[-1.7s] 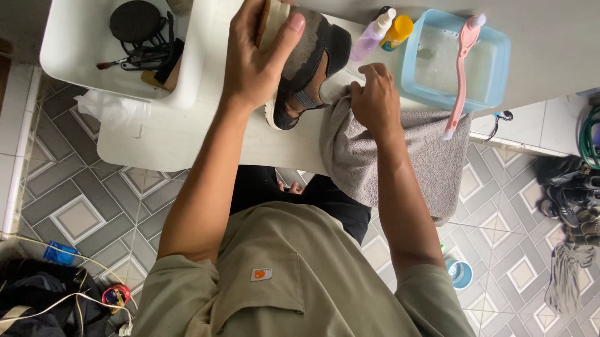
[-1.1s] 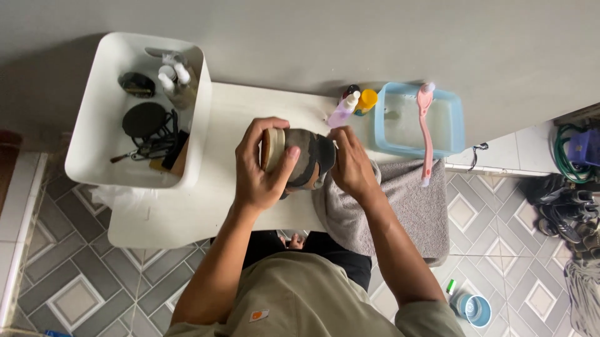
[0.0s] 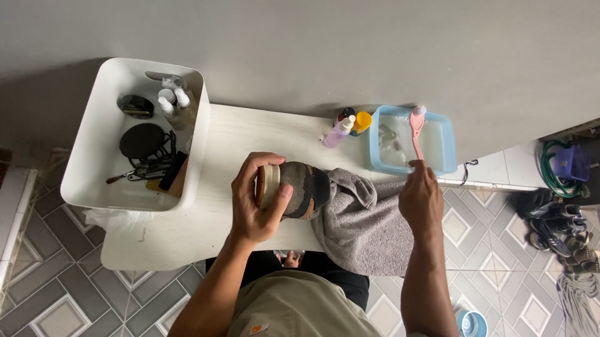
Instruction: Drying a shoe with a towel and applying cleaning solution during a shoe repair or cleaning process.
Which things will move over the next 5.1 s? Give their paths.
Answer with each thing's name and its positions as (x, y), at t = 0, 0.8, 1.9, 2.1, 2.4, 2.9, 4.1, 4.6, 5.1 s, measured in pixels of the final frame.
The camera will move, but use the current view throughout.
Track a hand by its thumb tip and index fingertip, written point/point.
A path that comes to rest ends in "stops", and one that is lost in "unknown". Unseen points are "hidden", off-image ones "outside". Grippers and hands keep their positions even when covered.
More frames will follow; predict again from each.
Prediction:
grey and brown shoe: (292, 190) (291, 192) (284, 190) (284, 191) (277, 192) (268, 188) (299, 241) (287, 248) (284, 242)
white toothbrush: (403, 157) (360, 191) (339, 206) (359, 187) (340, 202) (339, 173) (318, 224) (341, 236) (342, 238)
left hand: (287, 184)/(282, 163) (286, 193)/(283, 172) (275, 187)/(274, 171) (275, 188)/(273, 173) (267, 186)/(266, 172) (250, 176)/(252, 167) (253, 199)/(272, 189) (257, 237)/(274, 218) (253, 243)/(264, 219)
right hand: (411, 179)/(404, 172) (357, 188)/(361, 191) (348, 195)/(351, 196) (350, 186)/(353, 187) (341, 190)/(345, 191) (336, 177)/(338, 177) (328, 207)/(331, 208) (340, 221)/(343, 222) (341, 236)/(346, 229)

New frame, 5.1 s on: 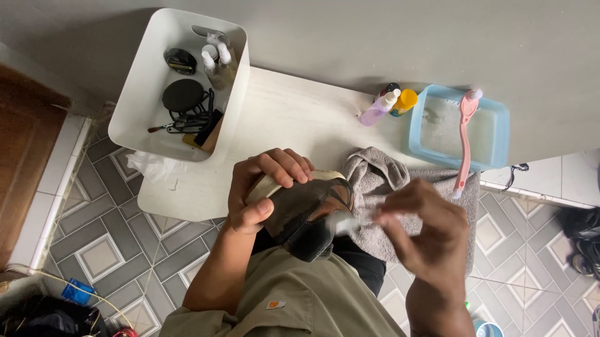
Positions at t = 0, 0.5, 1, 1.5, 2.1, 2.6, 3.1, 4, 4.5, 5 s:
grey and brown shoe: (305, 213) (305, 200) (310, 195) (315, 182) (310, 171) (308, 173) (305, 173) (302, 176) (303, 174) (303, 184)
white toothbrush: (366, 220) (362, 226) hidden hidden (439, 148) (394, 171) (367, 161) (369, 188) (389, 162) (376, 162)
left hand: (274, 210)/(287, 188) (290, 210)/(297, 190) (297, 196)/(303, 180) (307, 177)/(310, 162) (305, 162)/(306, 147) (302, 167)/(303, 151) (301, 169)/(302, 154) (293, 165)/(297, 152) (292, 166)/(295, 152) (293, 179)/(296, 164)
right hand: (365, 217)/(371, 212) (364, 223)/(377, 217) (420, 159)/(425, 166) (440, 132)/(438, 131) (451, 162)/(452, 162) (384, 167)/(388, 170) (369, 169)/(375, 173) (373, 180)/(377, 182) (381, 167)/(387, 169) (370, 168)/(375, 174)

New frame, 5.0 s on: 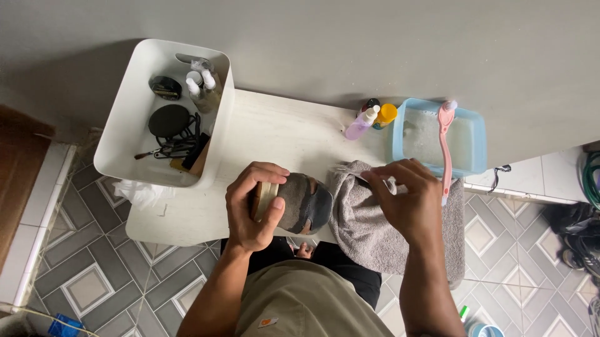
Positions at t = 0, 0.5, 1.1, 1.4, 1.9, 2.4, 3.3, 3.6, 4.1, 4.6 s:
grey and brown shoe: (294, 203) (291, 216) (289, 216) (289, 215) (288, 216) (289, 216) (305, 211) (320, 204) (339, 202) (353, 219)
white toothbrush: (366, 177) (348, 198) (343, 217) (338, 235) (342, 227) (397, 148) (400, 135) stops
grey towel: (392, 223) (392, 223) (392, 223) (392, 223) (392, 223) (392, 223) (414, 225) (421, 226) (436, 225) (442, 222)
left hand: (284, 199)/(286, 184) (279, 237)/(281, 217) (277, 238)/(278, 219) (279, 236)/(281, 217) (277, 229)/(279, 210) (271, 223)/(272, 203) (296, 215)/(297, 194) (314, 202)/(315, 181) (337, 200)/(334, 179) (369, 231)/(361, 209)
right hand: (361, 182)/(366, 188) (350, 206)/(351, 211) (347, 224)/(353, 220) (349, 223)/(354, 222) (349, 216)/(354, 217) (393, 164)/(396, 155) (357, 192)/(364, 167) (376, 183)/(377, 181) (391, 212)/(389, 227) (379, 214)/(371, 221)

